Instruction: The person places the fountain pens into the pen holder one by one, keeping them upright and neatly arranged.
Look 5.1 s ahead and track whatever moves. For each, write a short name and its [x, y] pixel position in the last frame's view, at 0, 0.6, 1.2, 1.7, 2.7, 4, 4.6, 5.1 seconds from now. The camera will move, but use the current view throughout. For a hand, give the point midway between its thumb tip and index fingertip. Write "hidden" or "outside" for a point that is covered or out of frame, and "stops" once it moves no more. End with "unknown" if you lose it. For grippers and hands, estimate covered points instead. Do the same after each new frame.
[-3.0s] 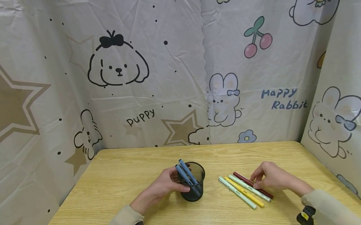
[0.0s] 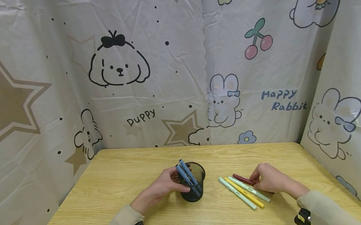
dark red fountain pen: [253, 184] [254, 183] [254, 180] [249, 175] [233, 168] [209, 152] [199, 157] [197, 163]
right hand: [249, 184] [250, 184] [250, 179] [245, 174] [230, 168] [206, 154] [196, 158] [195, 163]

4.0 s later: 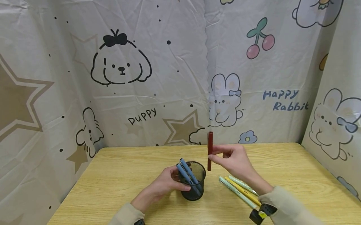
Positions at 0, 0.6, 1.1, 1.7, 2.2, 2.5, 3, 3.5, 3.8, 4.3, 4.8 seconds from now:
dark red fountain pen: [210, 151] [199, 156] [198, 162] [192, 172] stops
right hand: [207, 153] [196, 157] [196, 162] [212, 161] [235, 167] [241, 173] [244, 182] [246, 186] stops

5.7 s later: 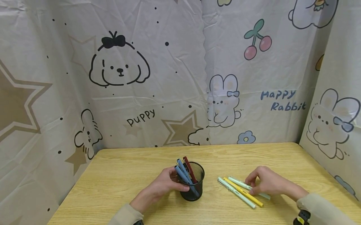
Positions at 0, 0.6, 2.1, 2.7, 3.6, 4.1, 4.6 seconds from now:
mint green fountain pen: [249, 188] [249, 187] [241, 178] [235, 173] [219, 166] [209, 163] [203, 158]
right hand: [245, 188] [244, 188] [236, 177] [231, 172] [216, 165] [206, 163] [201, 158]

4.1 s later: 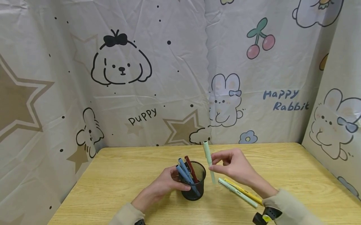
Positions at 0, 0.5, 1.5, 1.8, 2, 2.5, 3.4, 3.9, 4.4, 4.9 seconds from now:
mint green fountain pen: [210, 162] [205, 158] [198, 158] [199, 158] [199, 159] [195, 170] stops
right hand: [207, 163] [203, 158] [196, 158] [197, 158] [197, 159] [199, 162] [229, 162] [235, 169] [238, 178] [240, 182]

